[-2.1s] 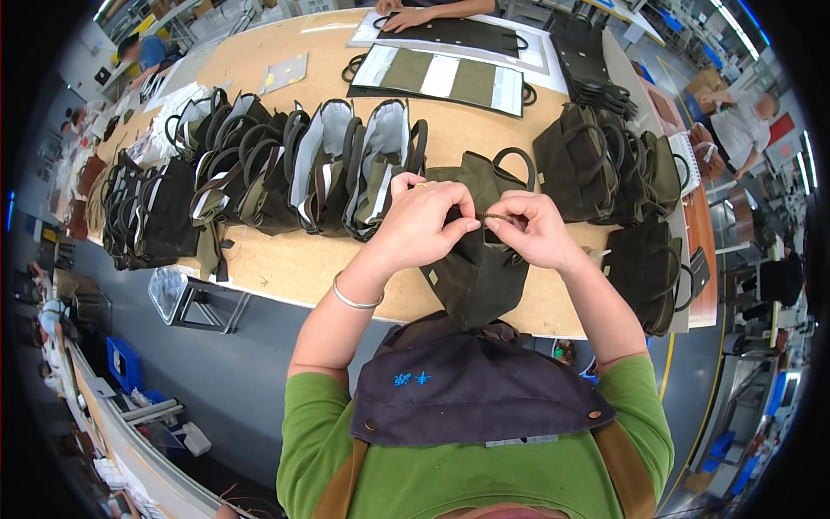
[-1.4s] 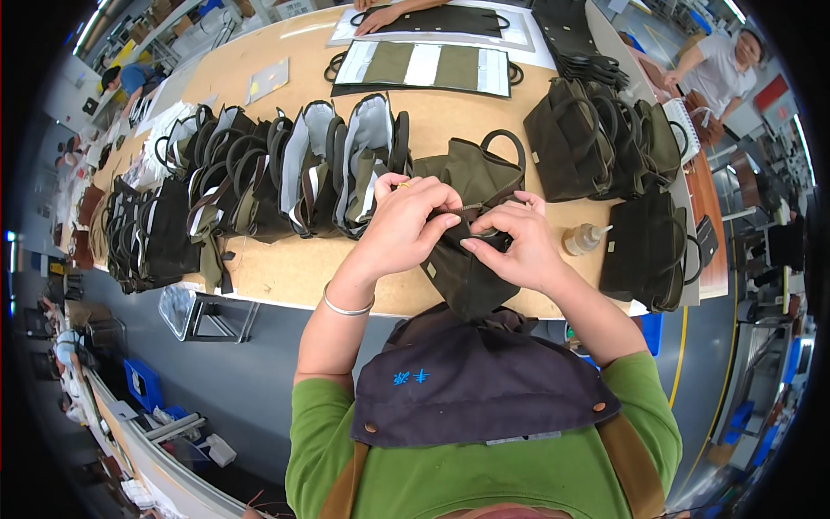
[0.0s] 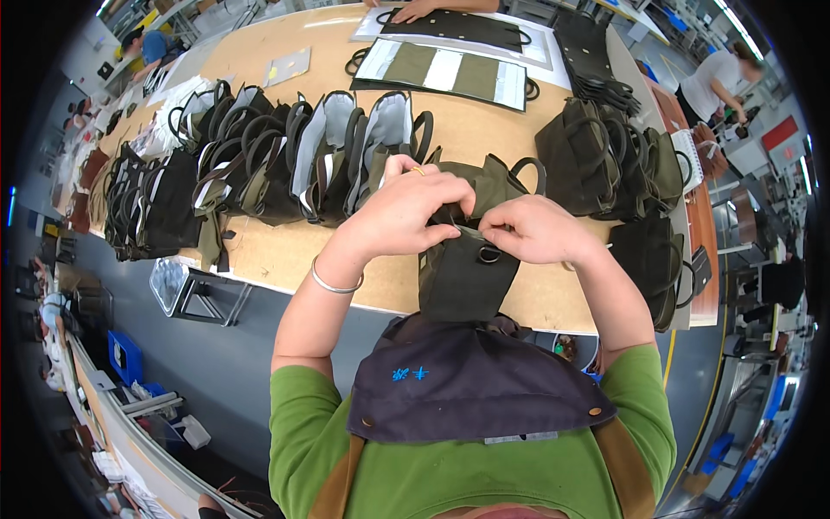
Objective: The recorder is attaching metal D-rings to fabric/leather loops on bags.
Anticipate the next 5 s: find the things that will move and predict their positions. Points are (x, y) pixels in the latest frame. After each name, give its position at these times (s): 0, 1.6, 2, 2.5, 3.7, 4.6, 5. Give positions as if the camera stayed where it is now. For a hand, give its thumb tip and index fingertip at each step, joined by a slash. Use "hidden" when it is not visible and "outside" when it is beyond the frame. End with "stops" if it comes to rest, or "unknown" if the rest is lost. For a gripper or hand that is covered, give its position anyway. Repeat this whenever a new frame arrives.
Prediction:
left hand: (454, 234)/(459, 213) (453, 230)/(466, 207) (452, 238)/(465, 212) (464, 245)/(472, 235) (458, 236)/(449, 237) (466, 216)/(458, 198) (466, 217)/(462, 201)
right hand: (494, 238)/(492, 237) (483, 239)/(481, 229) (481, 242)/(480, 231) (493, 238)/(495, 232) (495, 246)/(486, 236) (490, 241)/(497, 233) (477, 240)/(488, 236)

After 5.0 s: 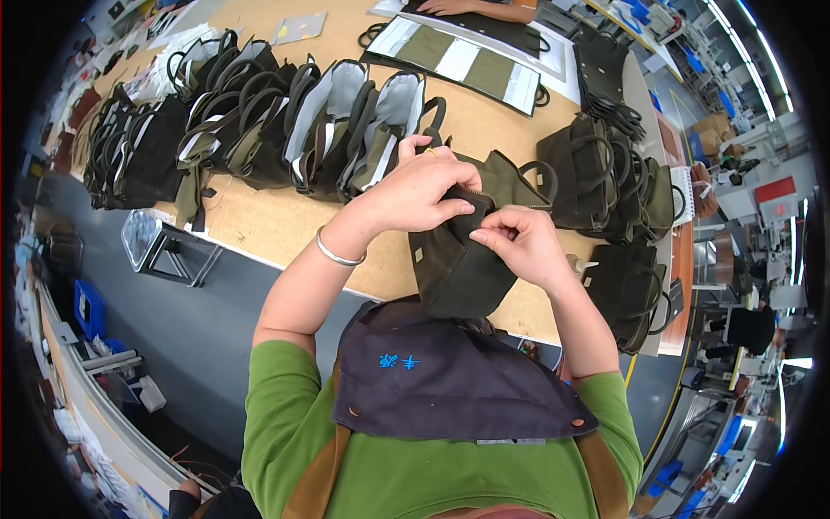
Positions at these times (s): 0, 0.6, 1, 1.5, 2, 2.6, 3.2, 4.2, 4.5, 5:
dark olive tote bag with green lining: (467, 240) (465, 240) (467, 236) (469, 233) (471, 237) (465, 237) (462, 237) (473, 213) (456, 216) (463, 222)
left hand: (466, 213)/(464, 196) (464, 220)/(461, 204) (456, 213)/(454, 201) (444, 207)/(449, 189) (469, 236)/(481, 225) (459, 225)/(454, 226) (470, 260)/(469, 234) (440, 275)/(412, 246) (407, 254)/(402, 240) (421, 269)/(403, 241)
right hand: (473, 238)/(484, 236) (475, 246)/(488, 245) (492, 255)/(507, 245) (511, 259)/(513, 237) (507, 241)/(501, 226) (494, 233)/(500, 228) (476, 254)/(483, 244) (453, 306)/(458, 284) (438, 311)/(437, 298) (516, 281)/(532, 271)

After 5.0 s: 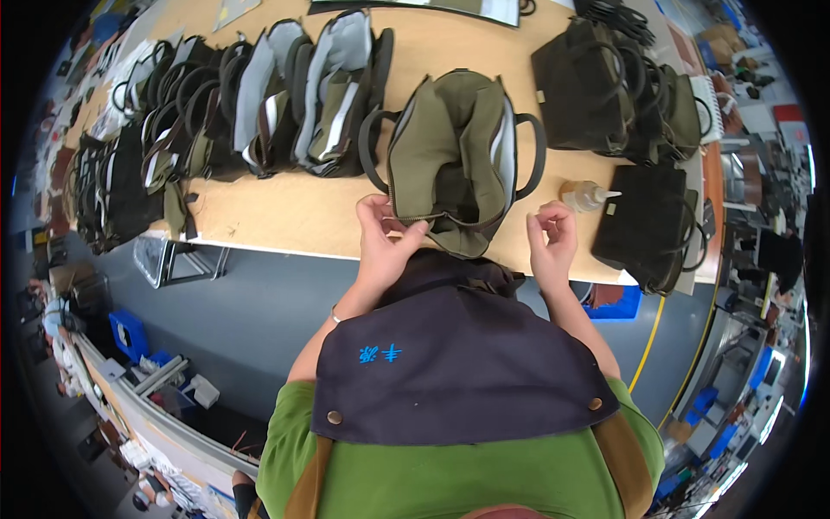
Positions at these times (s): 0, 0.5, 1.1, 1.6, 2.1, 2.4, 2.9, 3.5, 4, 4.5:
dark olive tote bag with green lining: (453, 162) (441, 175) (419, 173) (411, 169) (412, 172) (412, 174) (427, 176) (441, 187) stops
small glue bottle with nozzle: (582, 196) (569, 176) (498, 119) (498, 119) (498, 119) (498, 119) hidden hidden hidden hidden
left hand: (414, 225)/(388, 197) (369, 216)/(365, 184) (358, 219)/(350, 194) (363, 230)/(342, 186) (344, 212)/(346, 183) (356, 209)/(352, 180) (383, 207)/(366, 160) (392, 202)/(383, 191) (382, 195)/(378, 186) (381, 192)/(375, 189)
right hand: (527, 221)/(544, 207) (548, 174)/(571, 169) (516, 150)/(534, 133) (426, 246)/(411, 238) (477, 206)/(492, 165) (457, 202)/(457, 161) (434, 255)/(409, 210) (402, 182)/(386, 178) (399, 174)/(390, 174) (401, 162)/(384, 168)

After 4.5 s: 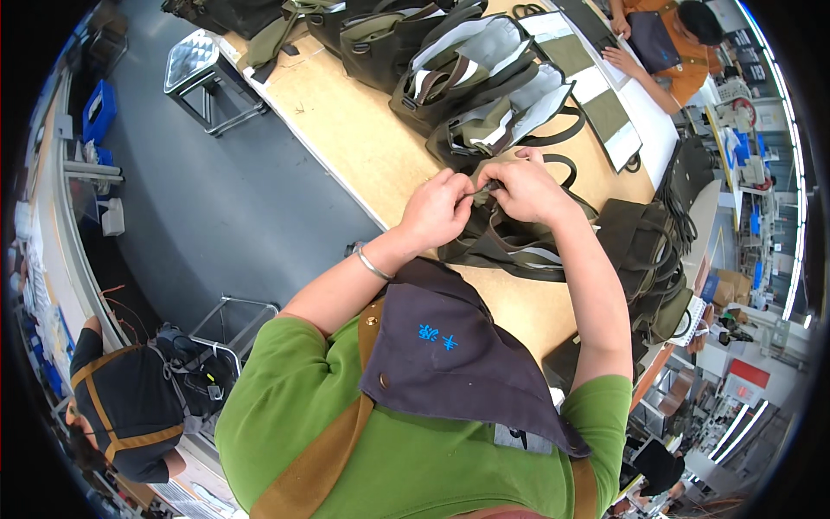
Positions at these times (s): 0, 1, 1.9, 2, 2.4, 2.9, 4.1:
left hand: (470, 201)/(468, 194) (477, 202)/(473, 193) (467, 208)/(474, 193) (469, 203)/(472, 194) (471, 192)/(470, 196) (477, 197)/(472, 200) (463, 196)/(489, 180)
right hand: (502, 194)/(486, 187) (493, 177)/(490, 165) (504, 192)/(503, 191) (503, 193)/(503, 193) (491, 205)/(497, 201) (496, 206)/(502, 198) (495, 281)/(506, 264)

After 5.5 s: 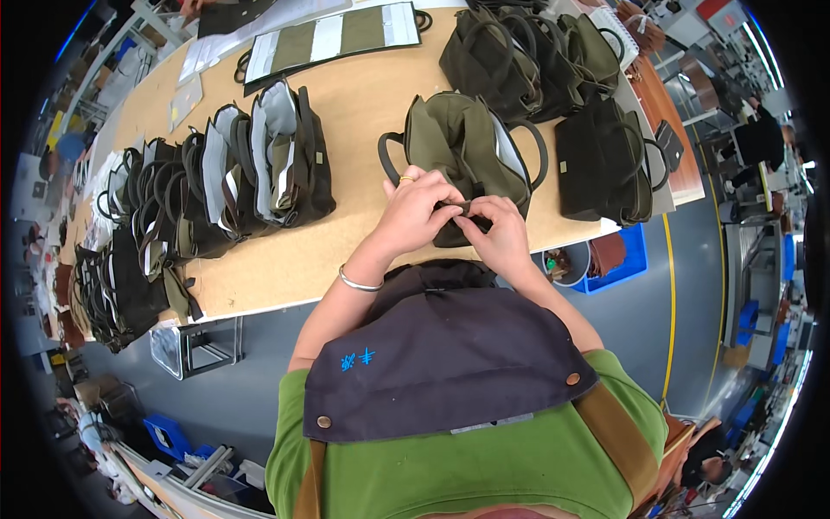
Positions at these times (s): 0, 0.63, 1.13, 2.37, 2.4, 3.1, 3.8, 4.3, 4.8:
dark olive tote bag with green lining: (464, 162) (483, 160) (509, 167) (513, 164) (512, 163) (508, 159) (516, 163) (554, 169) (510, 166)
left hand: (455, 212)/(454, 206) (454, 214)/(451, 208) (466, 204)/(467, 199) (469, 203)/(468, 200) (469, 203)/(467, 200) (465, 209)/(464, 203) (463, 195)/(461, 169) (499, 196)/(497, 186) (467, 184)/(475, 167)
right hand: (461, 223)/(470, 215) (458, 225)/(469, 223) (483, 228)/(476, 209) (475, 210)/(476, 206) (475, 209)/(476, 205) (476, 216)/(477, 211) (500, 214)/(512, 215) (530, 243)/(549, 229) (415, 258)/(409, 233)

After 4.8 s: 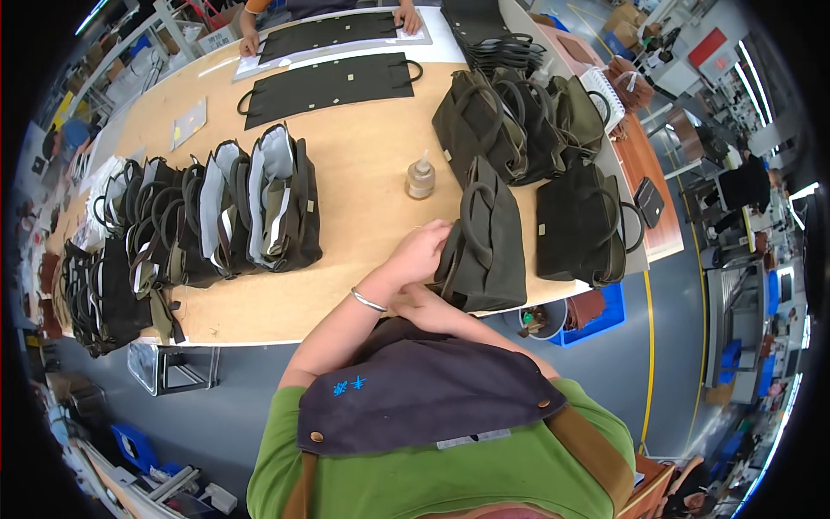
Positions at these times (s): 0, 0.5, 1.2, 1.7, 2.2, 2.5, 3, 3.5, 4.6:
dark olive tote bag with green lining: (485, 240) (513, 238) (523, 232) stops
dark olive tote bag with pale interior: (283, 199) (283, 199) (334, 227) (362, 244) (361, 230) (360, 222) (364, 240) (362, 242) (353, 240)
left hand: (447, 245)/(457, 229) (448, 252)/(459, 228) (351, 291)/(356, 268) (343, 271)/(336, 256) (311, 269)/(296, 257) (380, 290)/(375, 279) (344, 282)/(341, 266) (340, 277)/(328, 274) (342, 288)/(357, 277)
right hand: (394, 312)/(390, 287) (482, 241)/(496, 227) (473, 211)/(470, 209) (388, 239)/(380, 228) (422, 217)/(418, 195) (406, 264)/(383, 255) (369, 258)/(363, 248) (370, 272)/(349, 263) (372, 257)/(371, 262)

